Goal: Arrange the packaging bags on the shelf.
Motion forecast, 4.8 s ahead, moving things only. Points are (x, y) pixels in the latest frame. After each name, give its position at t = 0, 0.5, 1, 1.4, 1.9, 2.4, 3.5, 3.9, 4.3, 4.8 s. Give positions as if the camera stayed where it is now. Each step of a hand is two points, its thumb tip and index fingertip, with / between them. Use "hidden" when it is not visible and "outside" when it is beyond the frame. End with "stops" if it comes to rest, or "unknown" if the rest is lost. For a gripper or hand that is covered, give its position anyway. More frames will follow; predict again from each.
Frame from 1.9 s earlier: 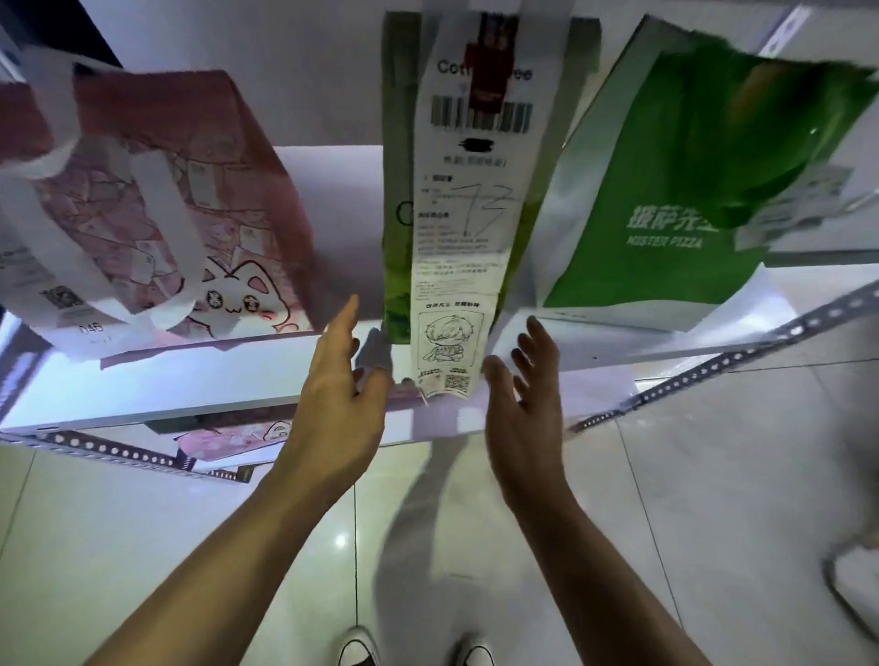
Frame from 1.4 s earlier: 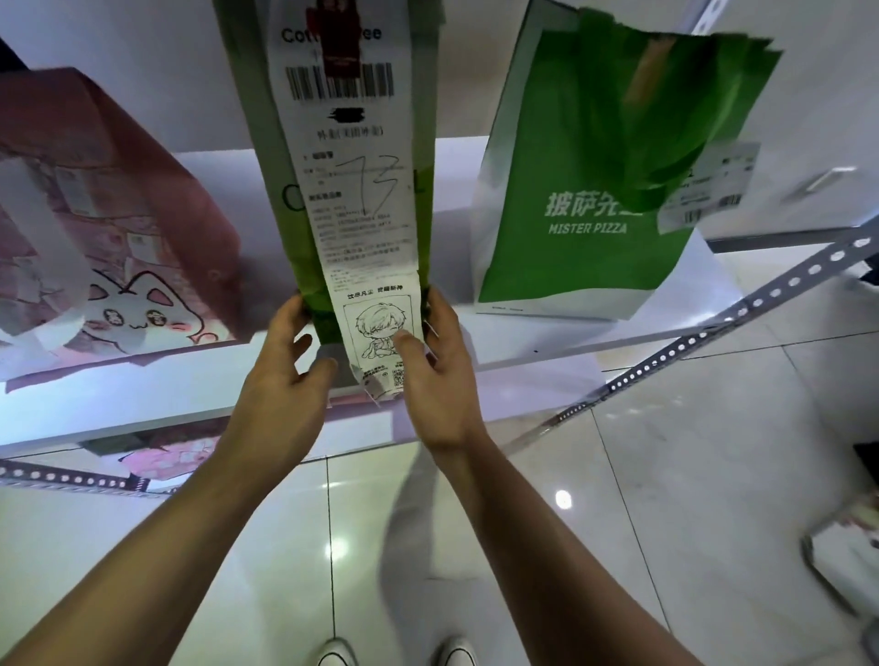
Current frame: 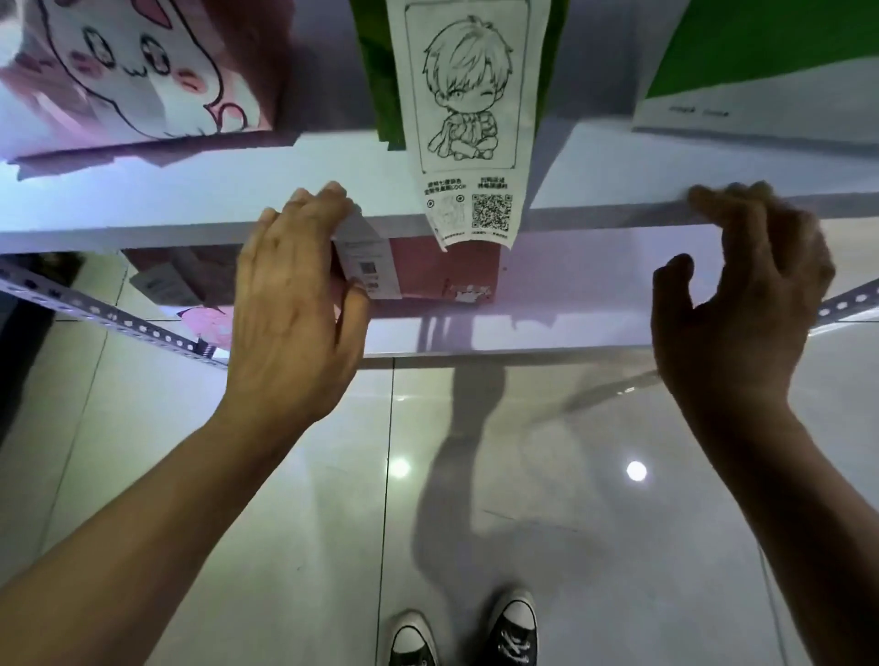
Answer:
plain pink bag with receipt 366: (426, 271) (426, 271) (426, 271) (426, 271) (426, 271) (426, 271) (441, 264) (547, 325) (695, 411) outside

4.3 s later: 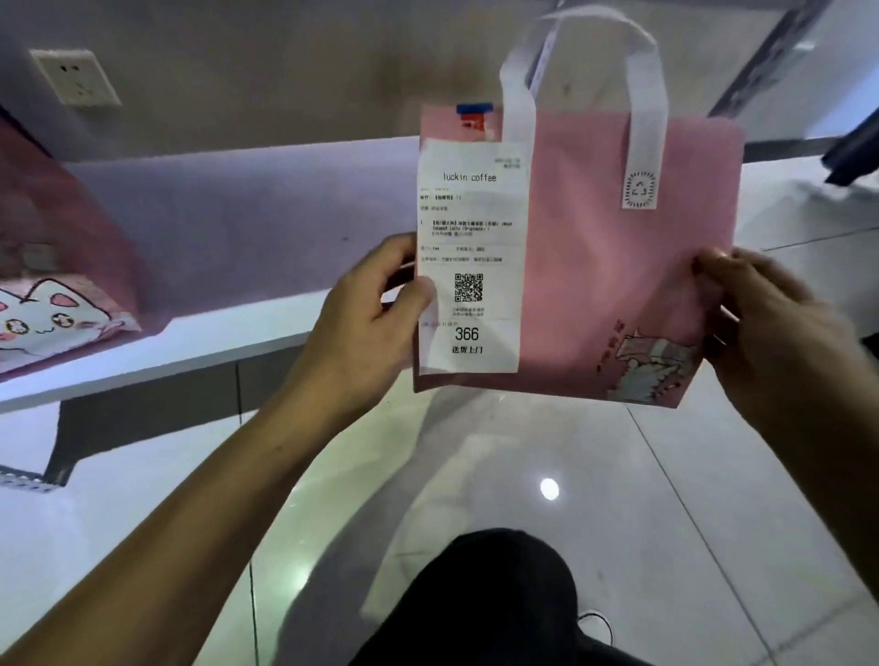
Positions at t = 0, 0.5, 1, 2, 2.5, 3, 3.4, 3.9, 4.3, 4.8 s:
green Mister Pizza bag: outside outside outside outside outside (550, 289) (512, 287) (483, 251) (472, 245) (434, 226)
plain pink bag with receipt 366: (574, 254) (877, 147) outside outside outside outside outside outside outside outside
left hand: (419, 282)/(447, 251) (682, 131)/(749, 55) outside outside outside (425, 249)/(458, 247) (407, 268)/(431, 266) (383, 252)/(406, 244) (377, 250)/(397, 246) (346, 249)/(365, 248)
right hand: (706, 250)/(695, 251) outside outside unknown

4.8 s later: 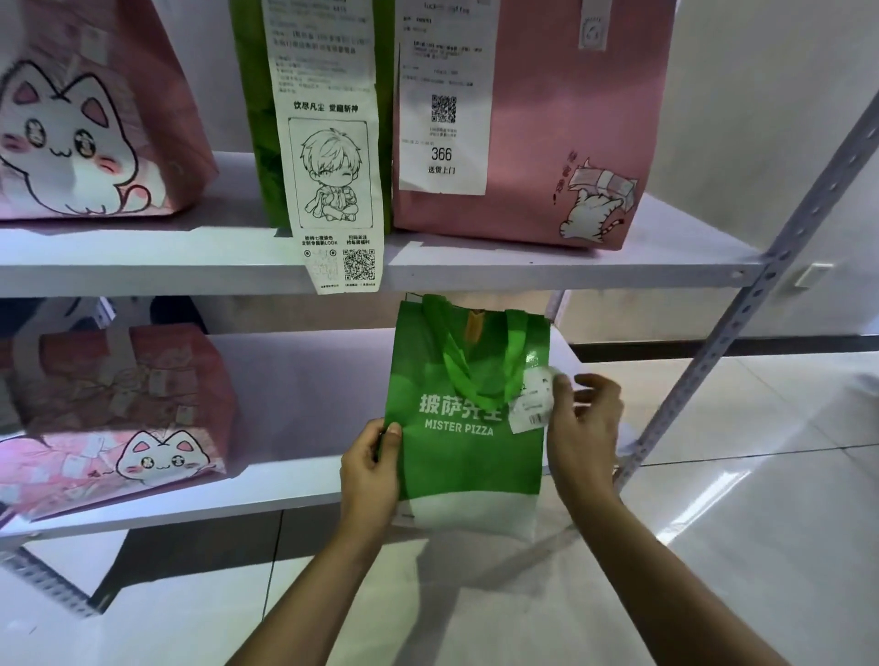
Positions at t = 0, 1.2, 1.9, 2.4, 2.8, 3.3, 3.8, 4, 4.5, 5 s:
green Mister Pizza bag: (467, 415) (401, 388) stops
plain pink bag with receipt 366: (529, 117) (529, 117) (579, 122) (596, 124) stops
pink cat-print bag with small label J8022: (113, 419) (113, 419) (113, 419) (113, 419) (113, 419) (113, 419) (113, 419) (113, 419) (176, 386) (186, 382)
left hand: (394, 429)/(408, 430) (452, 305)/(469, 281) (502, 215)/(489, 150) (516, 208)/(508, 147) (297, 185)/(239, 118) (270, 242)/(255, 193) (104, 457)/(83, 425) (11, 488)/outside (112, 455)/(101, 449) (174, 468)/(169, 440)
right hand: (566, 375)/(570, 378) (634, 221)/(652, 211) (692, 171)/(696, 166) (722, 179)/(744, 157) (392, 188)/(397, 143) (394, 238)/(392, 207) (268, 438)/(265, 400) (205, 471)/(230, 423) (236, 460)/(253, 423) (350, 496)/(339, 485)

